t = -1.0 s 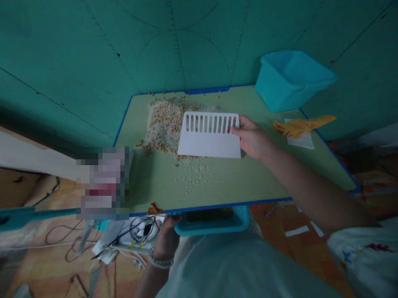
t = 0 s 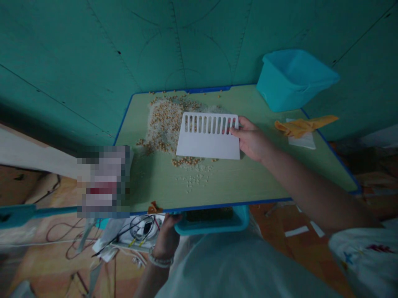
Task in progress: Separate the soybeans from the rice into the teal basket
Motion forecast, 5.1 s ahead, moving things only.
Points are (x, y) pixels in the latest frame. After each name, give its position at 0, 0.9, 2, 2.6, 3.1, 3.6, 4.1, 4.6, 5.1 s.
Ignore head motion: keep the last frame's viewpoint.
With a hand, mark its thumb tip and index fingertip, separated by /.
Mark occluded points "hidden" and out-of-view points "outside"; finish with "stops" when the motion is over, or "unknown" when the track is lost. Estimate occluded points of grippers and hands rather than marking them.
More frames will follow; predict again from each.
white slotted plastic scraper: (209, 136) (203, 148) (202, 163) (201, 168) (201, 174) (203, 189) (214, 149) (211, 166) (212, 174)
teal basket with soybeans: (211, 219) (213, 218) (214, 218) (214, 218) (215, 218) (217, 218) (216, 219) (217, 219) (222, 218)
left hand: (182, 215)/(180, 204) (181, 214)/(181, 206) (184, 213)/(184, 203) (183, 214)/(182, 203) (184, 214)/(186, 203) (184, 214)/(185, 211) (184, 214)/(185, 203) (185, 215)/(186, 202) (191, 213)/(191, 204)
right hand: (226, 131)/(228, 122) (221, 139)/(223, 131) (219, 151)/(218, 142) (219, 157)/(218, 148) (219, 161)/(217, 153) (223, 170)/(219, 161) (233, 140)/(229, 131) (230, 154)/(224, 144) (232, 161)/(227, 152)

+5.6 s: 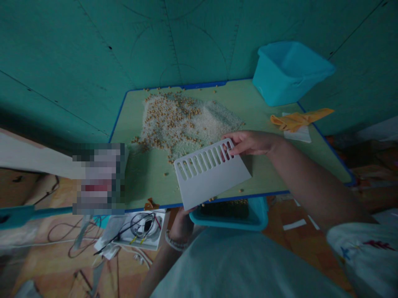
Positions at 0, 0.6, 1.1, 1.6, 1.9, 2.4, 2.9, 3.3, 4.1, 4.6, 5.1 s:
white slotted plastic scraper: (210, 173) (214, 179) (215, 174) (223, 136) (221, 156) (216, 168) (210, 138) (200, 170) (200, 178) (214, 153) (226, 134)
teal basket with soybeans: (228, 213) (231, 211) (244, 212) (249, 211) (250, 211) (248, 212) (241, 216) (212, 216) (203, 216) stops
left hand: (196, 205)/(196, 201) (197, 204)/(199, 201) (212, 196)/(214, 192) (217, 205)/(213, 200) (218, 204)/(218, 196) (216, 205)/(217, 194) (209, 211)/(208, 199) (185, 217)/(187, 205) (178, 215)/(179, 206) stops
right hand: (230, 158)/(225, 149) (233, 161)/(229, 155) (240, 160)/(236, 151) (247, 133)/(245, 125) (245, 150)/(241, 143) (246, 166)/(240, 155) (240, 129)/(236, 127) (215, 162)/(224, 149) (214, 175)/(225, 169) (226, 151)/(240, 148) (238, 132)/(249, 129)

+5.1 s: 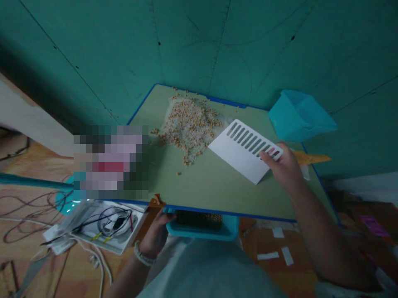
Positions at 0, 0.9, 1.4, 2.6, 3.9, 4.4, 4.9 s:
white slotted plastic scraper: (245, 151) (232, 139) (201, 141) (206, 154) (280, 185) (276, 213) (269, 224)
teal basket with soybeans: (201, 223) (197, 223) (195, 224) (198, 224) hidden (241, 222) (240, 226)
left hand: (175, 215)/(178, 205) (169, 213)/(173, 202) stops
right hand: (258, 152)/(267, 152) (252, 147)/(246, 144) (221, 139)/(215, 139) (222, 135)/(222, 136) (310, 202)/(299, 198) (320, 242)/(312, 235) (324, 254)/(312, 247)

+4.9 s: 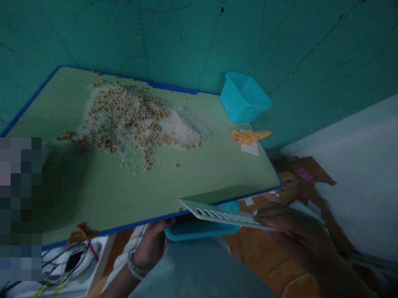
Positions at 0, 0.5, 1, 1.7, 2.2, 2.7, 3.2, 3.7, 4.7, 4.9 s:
white slotted plastic scraper: (224, 216) (233, 205) (204, 183) (187, 149) (177, 161) (172, 174) (169, 175) (170, 185) (169, 207) (170, 220)
teal basket with soybeans: (201, 225) (189, 226) (175, 228) (168, 234) (165, 234) (157, 235) (157, 234) (158, 234) (162, 233) (162, 233)
left hand: (175, 219)/(169, 216) (160, 221)/(154, 221) (142, 229)/(139, 222) (134, 238)/(136, 224) (131, 238)/(132, 226) (119, 239)/(120, 226) (117, 239)/(120, 226) (118, 237)/(120, 224) (123, 236)/(126, 220) (122, 237)/(125, 227)
right hand: (269, 228)/(258, 228) (273, 207)/(267, 207) (233, 192)/(223, 191) (213, 156)/(211, 152) (202, 161)/(197, 159) (199, 174)/(192, 173) (198, 177)/(190, 176) (200, 184)/(190, 184) (204, 202)/(191, 207) (208, 217)/(193, 228)

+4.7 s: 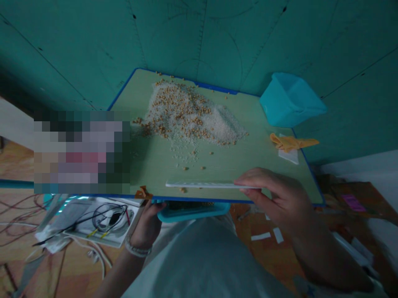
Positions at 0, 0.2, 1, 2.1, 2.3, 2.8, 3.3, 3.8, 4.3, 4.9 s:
white slotted plastic scraper: (213, 185) (214, 196) (236, 141) (227, 157) (225, 163) (221, 176) (220, 206) (221, 200) (252, 138) (244, 148)
right hand: (244, 189)/(234, 189) (248, 202)/(236, 205) (257, 149)/(256, 147) (253, 167)/(249, 163) (250, 170)/(245, 166) (248, 183)/(241, 181) (258, 209)/(247, 210) (257, 206)/(248, 206) (272, 151)/(271, 146) (266, 157)/(266, 153)

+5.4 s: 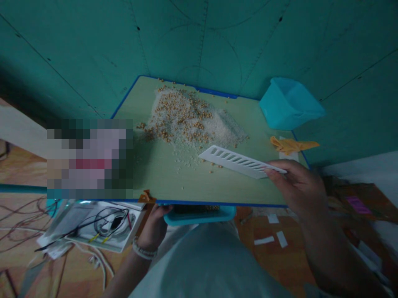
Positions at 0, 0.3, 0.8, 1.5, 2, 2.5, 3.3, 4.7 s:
white slotted plastic scraper: (241, 161) (237, 170) (241, 176) (240, 177) (240, 195) (236, 214) (230, 135) (187, 182)
teal basket with soybeans: (199, 214) (200, 214) (206, 214) (208, 214) (210, 215) (206, 215) (199, 214) (187, 214)
left hand: (171, 206)/(171, 198) (172, 206)/(173, 196) (179, 207)/(179, 199) (179, 205)/(179, 196) (182, 204)/(181, 195) unknown
right hand: (265, 171)/(261, 169) (264, 180)/(259, 178) (268, 188)/(263, 185) (260, 183)/(252, 182) (260, 201)/(252, 197) (261, 216)/(250, 213) (245, 140)/(243, 137) (211, 188)/(202, 186)

